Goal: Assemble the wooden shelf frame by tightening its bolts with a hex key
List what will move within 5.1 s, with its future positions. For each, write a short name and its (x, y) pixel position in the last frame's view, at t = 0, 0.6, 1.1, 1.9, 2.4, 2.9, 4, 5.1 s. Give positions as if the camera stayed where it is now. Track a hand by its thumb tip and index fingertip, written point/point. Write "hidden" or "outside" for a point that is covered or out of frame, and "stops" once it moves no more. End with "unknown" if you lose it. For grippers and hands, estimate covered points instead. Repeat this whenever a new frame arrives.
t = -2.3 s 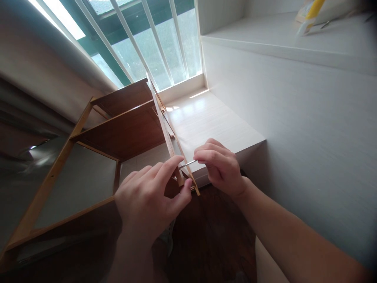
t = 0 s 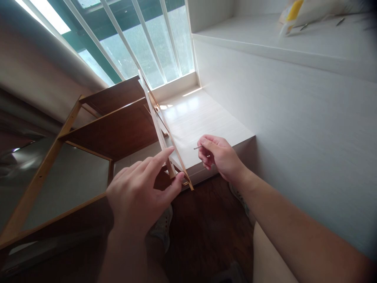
silver hex key: (199, 148) (214, 154) hidden hidden hidden hidden hidden hidden
small metal bolt: (340, 22) (340, 22) hidden hidden hidden hidden hidden (236, 139)
left hand: (176, 173)/(171, 151) (99, 281)/(117, 266) (181, 213)/(186, 214) (188, 185)/(190, 182) (184, 186)/(187, 181) (183, 188)/(187, 182) (182, 190)/(187, 183) (189, 193)/(192, 187)
right hand: (201, 140)/(201, 149) (212, 150)/(214, 144) (227, 196)/(230, 195) outside outside/(374, 26) outside/(372, 37) outside/(370, 34) (238, 141)/(238, 137)

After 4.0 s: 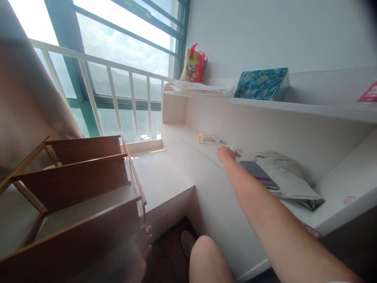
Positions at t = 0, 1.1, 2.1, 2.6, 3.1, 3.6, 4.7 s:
small metal bolt: hidden (181, 185) (151, 226) (151, 224) stops
left hand: (140, 234)/(145, 228) (147, 234)/(149, 232) (151, 228)/(150, 230) stops
right hand: (221, 153)/(220, 151) (181, 185)/(182, 184) (154, 223)/(152, 226) (153, 220)/(152, 225) (151, 221)/(150, 227) stops

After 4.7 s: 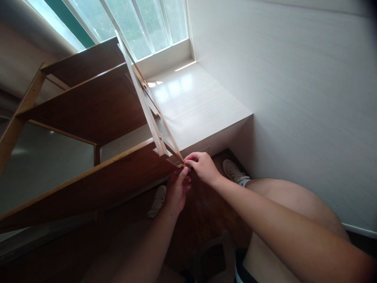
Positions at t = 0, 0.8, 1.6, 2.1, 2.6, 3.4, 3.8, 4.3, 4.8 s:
silver hex key: hidden hidden hidden hidden hidden (190, 171) (191, 163) (185, 165) (186, 165)
small metal bolt: (184, 162) (184, 164) (181, 167) (179, 166) (181, 168) stops
left hand: (188, 169)/(187, 167) (187, 170)/(186, 168) (179, 170)/(181, 170) (182, 172)/(183, 171) (188, 176)/(189, 172) (196, 176)/(200, 178) (194, 179)/(194, 173) (177, 175)/(183, 169) (177, 174)/(183, 170)
right hand: (186, 161)/(184, 163) (184, 163)/(187, 164) (184, 167)/(182, 169) (181, 164)/(185, 171) (193, 164)/(187, 163) (190, 170)/(189, 168) (195, 160)/(194, 161) (188, 160)/(189, 160) (189, 161)/(190, 161)

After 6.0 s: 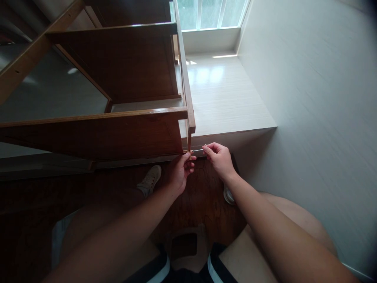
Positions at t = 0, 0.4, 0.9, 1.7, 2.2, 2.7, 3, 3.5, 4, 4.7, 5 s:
left hand: (190, 153)/(194, 152) (193, 154)/(196, 153) (198, 158)/(197, 150) (198, 157)/(197, 151) (197, 157)/(197, 151) (198, 157)/(197, 151) (195, 156)/(195, 151) (188, 154)/(193, 149) stops

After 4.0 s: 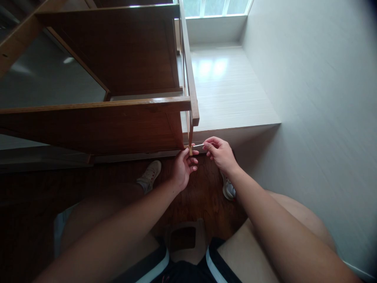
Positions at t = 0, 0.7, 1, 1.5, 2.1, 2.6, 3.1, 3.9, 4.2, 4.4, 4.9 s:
left hand: (189, 149)/(194, 145) (190, 150)/(196, 147) (189, 150)/(197, 148) (218, 189)/(218, 189) (206, 218)/(202, 209) (206, 223)/(201, 213) stops

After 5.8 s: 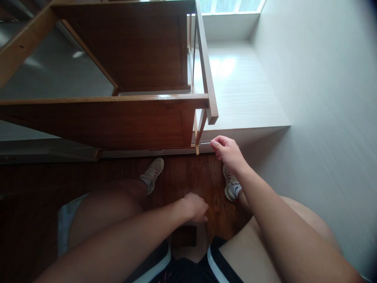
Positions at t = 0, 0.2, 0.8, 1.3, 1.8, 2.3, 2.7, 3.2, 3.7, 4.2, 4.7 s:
right hand: (211, 142)/(212, 147) (211, 143)/(211, 148) (211, 144)/(210, 146) (210, 143)/(209, 147) (211, 142)/(210, 147) (211, 143)/(209, 145) (211, 145)/(210, 149) (211, 143)/(212, 150) (212, 145)/(210, 143) (215, 151)/(210, 144) (212, 149)/(209, 145)

